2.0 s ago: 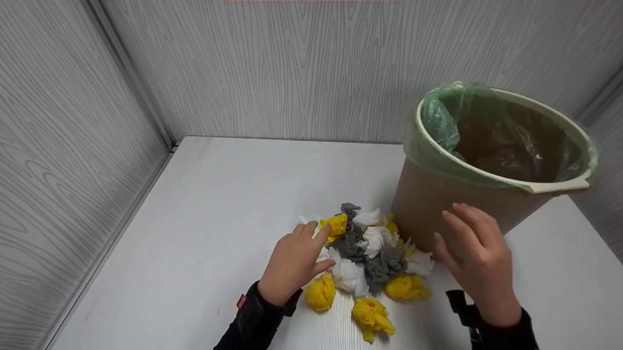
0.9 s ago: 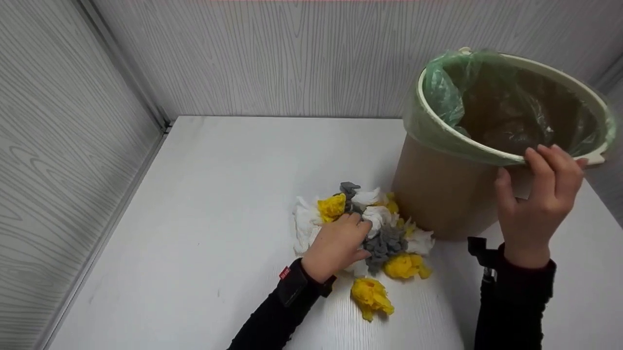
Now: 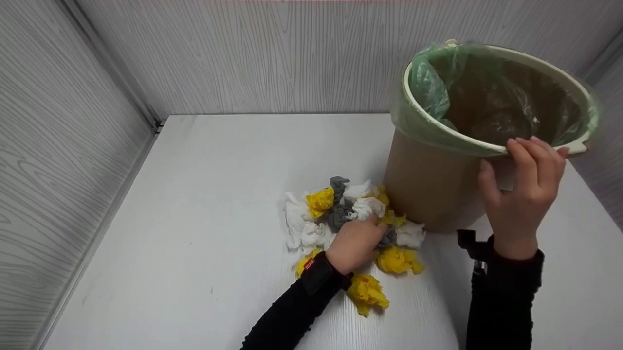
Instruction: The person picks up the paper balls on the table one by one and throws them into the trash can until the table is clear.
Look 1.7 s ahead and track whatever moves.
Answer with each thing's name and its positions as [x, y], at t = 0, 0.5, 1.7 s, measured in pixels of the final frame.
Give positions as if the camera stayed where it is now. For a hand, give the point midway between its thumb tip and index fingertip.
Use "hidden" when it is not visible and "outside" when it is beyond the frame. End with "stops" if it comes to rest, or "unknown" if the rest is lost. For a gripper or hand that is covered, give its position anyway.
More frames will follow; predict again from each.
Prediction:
gray paper ball: [387, 237] [392, 213] [482, 91]
left hand: [377, 233] [382, 220] [471, 96]

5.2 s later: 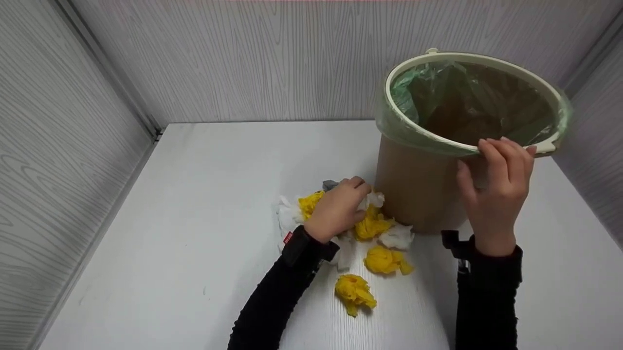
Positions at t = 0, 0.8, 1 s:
white paper ball: [372, 201] [432, 129] [459, 116]
left hand: [362, 196] [426, 127] [450, 115]

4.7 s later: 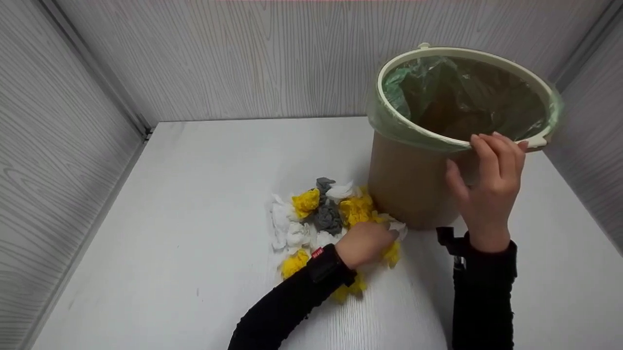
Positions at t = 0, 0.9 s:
yellow paper ball: [390, 254] [417, 167]
left hand: [385, 239] [400, 167]

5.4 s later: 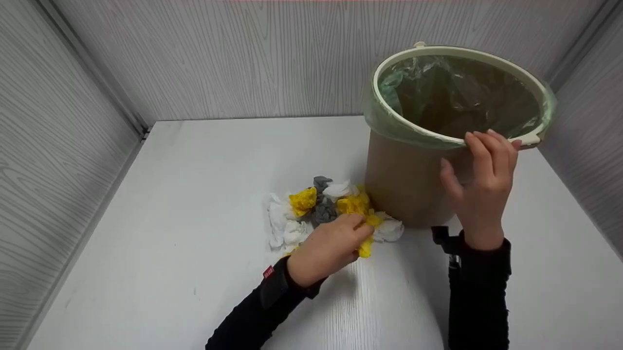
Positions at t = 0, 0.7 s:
yellow paper ball: [364, 246] [390, 148]
left hand: [358, 235] [396, 139]

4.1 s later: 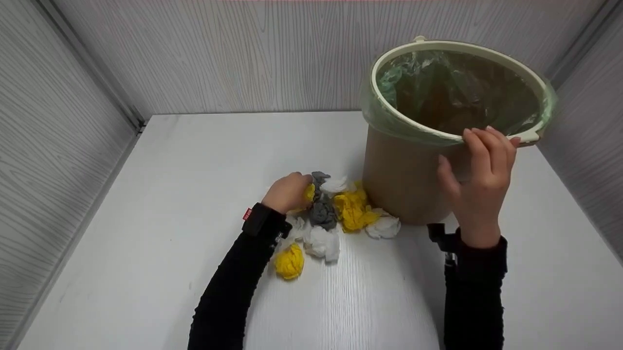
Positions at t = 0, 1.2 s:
yellow paper ball: [308, 193] [363, 112]
left hand: [303, 192] [365, 109]

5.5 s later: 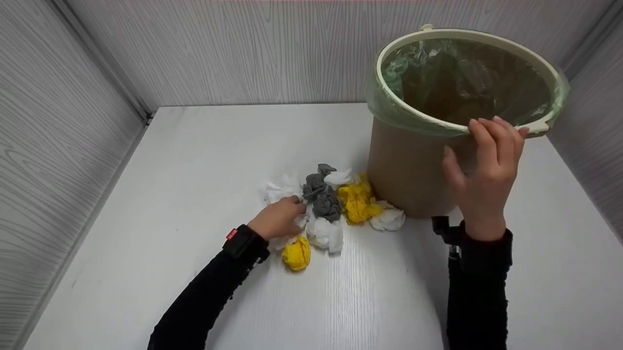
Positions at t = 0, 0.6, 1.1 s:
white paper ball: [301, 220] [301, 199] [344, 144]
left hand: [298, 218] [300, 195] [345, 141]

